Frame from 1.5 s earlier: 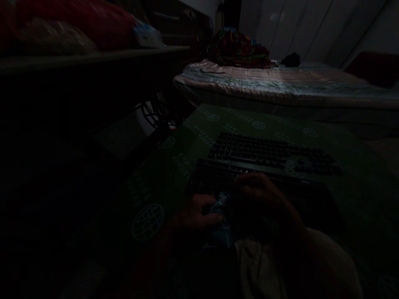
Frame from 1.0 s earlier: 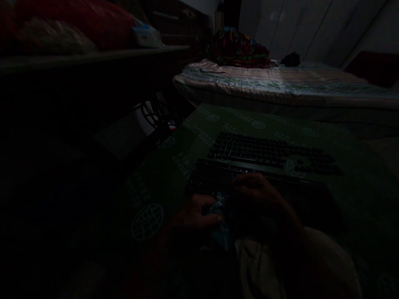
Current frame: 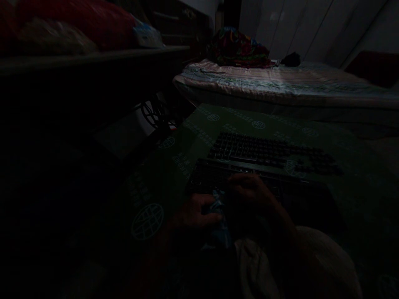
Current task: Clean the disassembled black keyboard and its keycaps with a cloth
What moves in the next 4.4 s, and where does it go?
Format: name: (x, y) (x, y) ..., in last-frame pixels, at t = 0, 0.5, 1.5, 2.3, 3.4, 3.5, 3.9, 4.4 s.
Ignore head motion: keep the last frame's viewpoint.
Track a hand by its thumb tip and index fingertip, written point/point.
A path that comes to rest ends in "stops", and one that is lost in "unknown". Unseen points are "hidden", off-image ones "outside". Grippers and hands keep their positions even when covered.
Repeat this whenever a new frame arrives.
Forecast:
blue cloth: (219, 221) (219, 221) (220, 222) (224, 220) (223, 219) (224, 217) (227, 214) (229, 210)
thin metal cleaning tool: (224, 190) (223, 191) (230, 190) (238, 189) (239, 188) (238, 188) (233, 191) (234, 192)
left hand: (220, 217)/(213, 219) (220, 218)/(214, 218) (220, 218)/(212, 220) (222, 218)/(214, 219) (220, 215)/(220, 210) (221, 216)/(222, 207) (223, 218)/(227, 208) (221, 221)/(229, 212)
right hand: (230, 188)/(225, 189) (229, 189)/(223, 191) (236, 188)/(233, 189) (245, 190)/(242, 189) (243, 190)/(241, 191) (243, 190)/(241, 190) (238, 193)/(237, 195) (238, 195)/(236, 196)

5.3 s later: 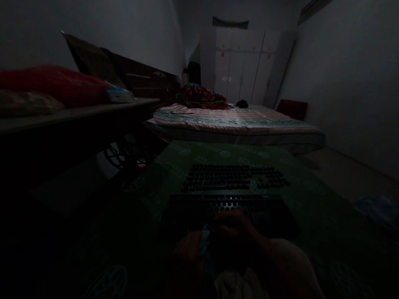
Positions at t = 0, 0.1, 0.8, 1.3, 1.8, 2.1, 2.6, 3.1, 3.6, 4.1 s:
blue cloth: (205, 241) (205, 240) (207, 246) (206, 248) (203, 248) (203, 249) (200, 247) stops
thin metal cleaning tool: (213, 223) (212, 222) (211, 226) (210, 226) (205, 226) stops
left hand: (196, 251)/(204, 238) (197, 252)/(204, 241) (199, 258)/(208, 245) (201, 253)/(208, 241) (200, 248)/(205, 236) stops
right hand: (228, 236)/(220, 227) (223, 232)/(217, 226) (218, 230)/(212, 231) (217, 230)/(212, 230) (213, 230)/(205, 230) (212, 234)/(206, 234) (210, 242)/(204, 234) (207, 244)/(203, 237) (207, 243)/(202, 236) (206, 247)/(203, 239)

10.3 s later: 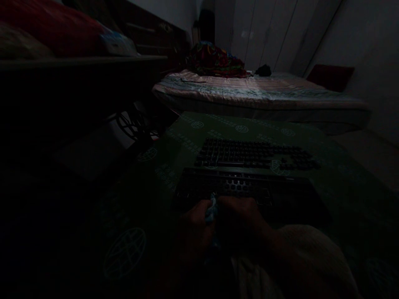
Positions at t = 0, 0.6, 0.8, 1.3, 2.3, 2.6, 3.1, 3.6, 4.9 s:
blue cloth: (211, 214) (209, 213) (211, 215) (214, 214) (214, 214) (215, 215) (219, 215) stops
left hand: (210, 216)/(215, 210) (207, 210)/(212, 213) (209, 214)/(214, 217) (212, 217)/(218, 217) (213, 220)/(217, 215) (213, 219)/(217, 214) (215, 225)/(219, 215) stops
right hand: (222, 211)/(218, 208) (225, 205)/(218, 204) (225, 206)/(218, 208) (227, 204)/(220, 206) (224, 205)/(215, 203) (224, 205)/(215, 202) (228, 207)/(219, 205) (226, 209)/(217, 204) (223, 205)/(217, 204)

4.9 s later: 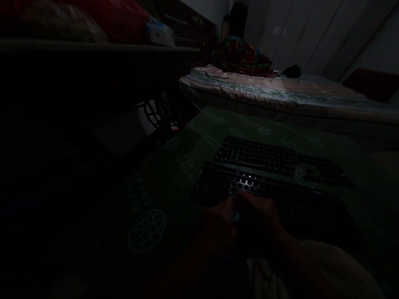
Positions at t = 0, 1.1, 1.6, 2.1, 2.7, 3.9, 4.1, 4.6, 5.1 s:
thin metal cleaning tool: (234, 194) (239, 196) (239, 191) (239, 193) (239, 187) (238, 186) (238, 186) (239, 186) (247, 186)
left hand: (231, 223)/(236, 208) (238, 226)/(240, 201) (238, 223)/(240, 199) (241, 224)/(241, 199) (237, 224)/(240, 198) (237, 224)/(240, 198) (237, 222)/(238, 197) (238, 221)/(240, 197) (238, 222)/(242, 195)
right hand: (241, 203)/(234, 200) (245, 206)/(240, 203) (245, 202)/(240, 205) (246, 203)/(241, 201) (246, 196)/(240, 192) (244, 195)/(239, 194) (243, 195)/(236, 193) (245, 195)/(238, 192) (252, 192)/(246, 195)

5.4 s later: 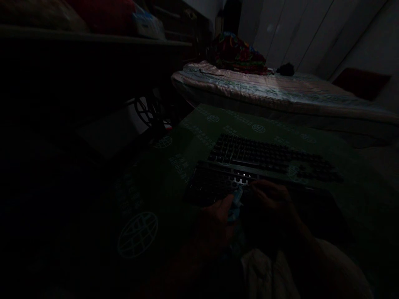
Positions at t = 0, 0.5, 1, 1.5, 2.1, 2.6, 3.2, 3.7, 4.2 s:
left hand: (231, 219)/(238, 200) (227, 214)/(233, 207) (229, 216)/(235, 192) (228, 217)/(236, 196) (227, 222)/(237, 195) (228, 221)/(235, 195) (233, 218)/(236, 192) (235, 215)/(241, 195) (234, 215)/(239, 194)
right hand: (252, 190)/(248, 192) (251, 189)/(247, 191) (248, 193)/(241, 195) (248, 191)/(243, 193) (252, 185)/(249, 190) (257, 183)/(256, 186) (256, 184)/(254, 188) (252, 186)/(247, 190) (257, 184)/(254, 188)

